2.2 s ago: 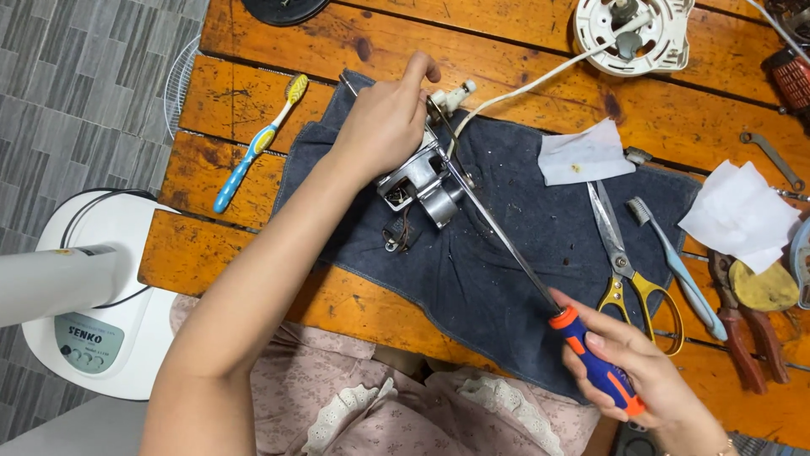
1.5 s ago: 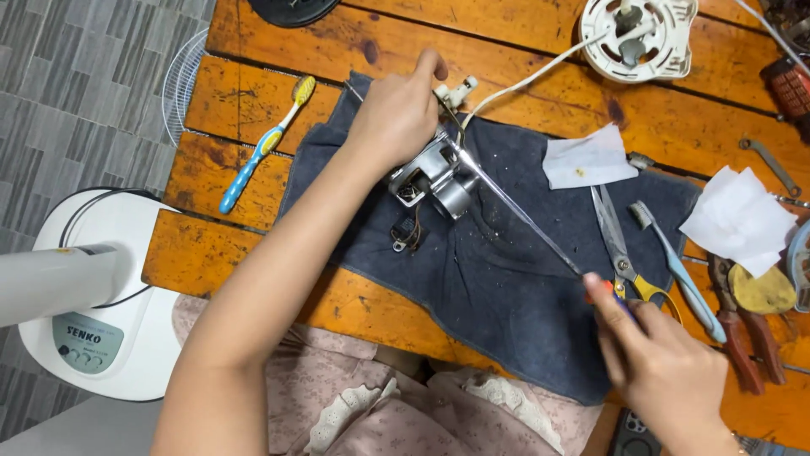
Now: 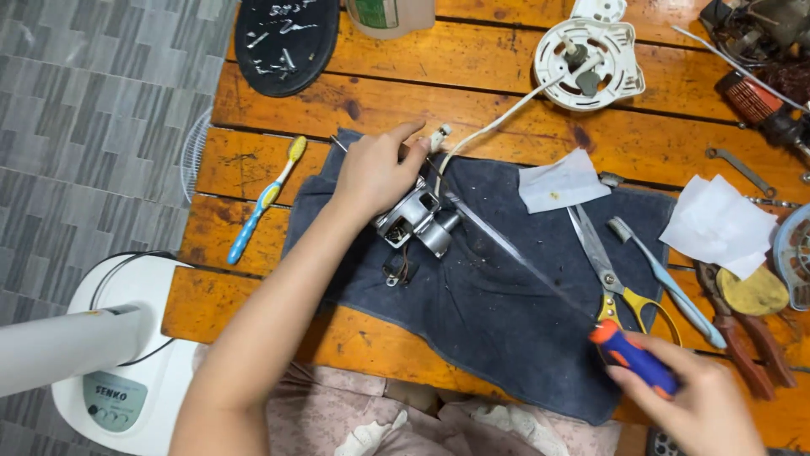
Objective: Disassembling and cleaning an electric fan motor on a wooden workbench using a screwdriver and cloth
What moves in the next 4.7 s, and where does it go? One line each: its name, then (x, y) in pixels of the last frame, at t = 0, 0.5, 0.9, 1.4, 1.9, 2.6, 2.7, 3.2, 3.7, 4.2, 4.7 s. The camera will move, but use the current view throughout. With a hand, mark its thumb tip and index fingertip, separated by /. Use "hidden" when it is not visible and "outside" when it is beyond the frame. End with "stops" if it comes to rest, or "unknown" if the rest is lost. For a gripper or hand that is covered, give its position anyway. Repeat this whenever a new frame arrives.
long screwdriver with blue and orange handle: (602, 332) (729, 376) (601, 338) (573, 330) (554, 340) (556, 336) (556, 334) (550, 333) stops
right hand: (618, 382)/(627, 347) (635, 362)/(648, 364) (547, 307)/(554, 309) (523, 297)/(527, 300) (510, 303)/(517, 298) stops

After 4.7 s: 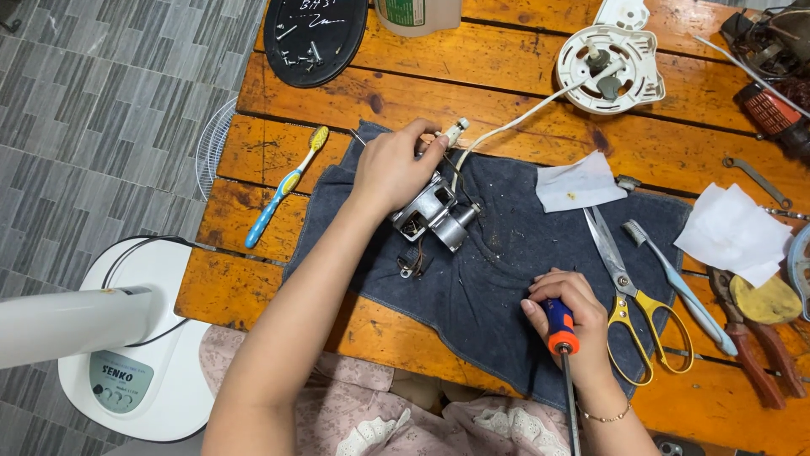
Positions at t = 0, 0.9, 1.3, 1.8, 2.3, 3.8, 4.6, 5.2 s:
long screwdriver with blue and orange handle: (563, 343) (563, 345) (561, 346) (563, 343) (564, 341) (542, 345) (538, 346) (535, 345)
right hand: (521, 306)/(532, 303) (520, 308)/(532, 304) (519, 309)/(532, 306) (520, 307)/(532, 304) (521, 307)/(534, 302) (504, 320)/(524, 306) stops

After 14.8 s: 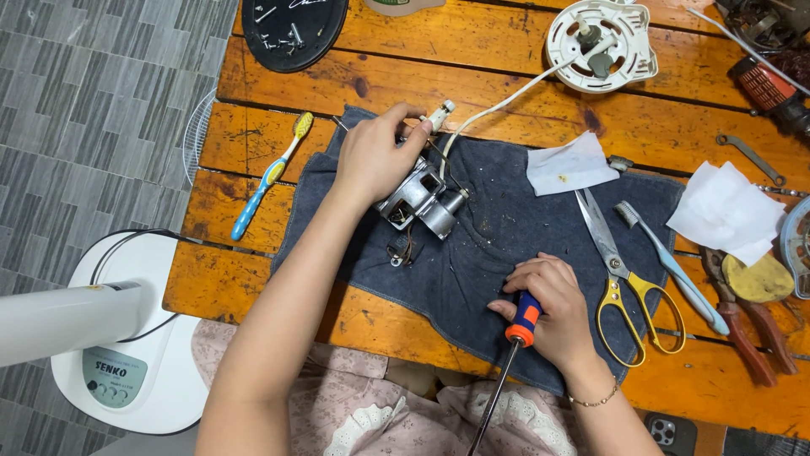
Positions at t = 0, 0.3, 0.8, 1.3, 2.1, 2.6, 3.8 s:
long screwdriver with blue and orange handle: (519, 334) (520, 335) (520, 335) (525, 330) (552, 339) (507, 336) (546, 295)
left hand: (424, 129)/(423, 119) (424, 129)/(423, 120) (425, 130)/(424, 120) (426, 130)/(424, 120) (436, 145)/(430, 134) (429, 146)/(423, 138) (438, 140)/(432, 134)
right hand: (487, 302)/(505, 293) (488, 301)/(506, 292) (488, 302)/(506, 293) (495, 301)/(513, 292) (563, 384)/(554, 342) (501, 387)/(491, 336) (507, 318)/(511, 312)

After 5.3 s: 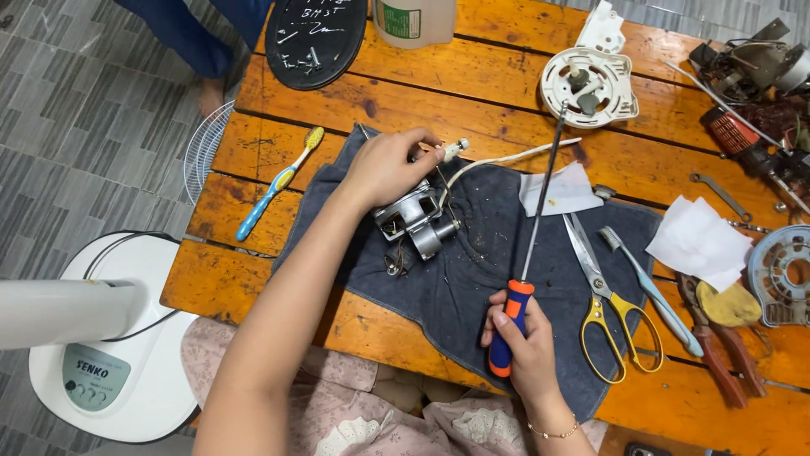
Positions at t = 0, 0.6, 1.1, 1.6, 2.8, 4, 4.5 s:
long screwdriver with blue and orange handle: (521, 286) (512, 277) (611, 239) (542, 355) (550, 353) (538, 426) (519, 409)
right hand: (497, 316)/(493, 301) (501, 312)/(496, 290) (588, 284)/(577, 229) (551, 397)/(545, 340) (535, 397)/(544, 342) (492, 404)/(507, 433) (517, 437)/(517, 411)

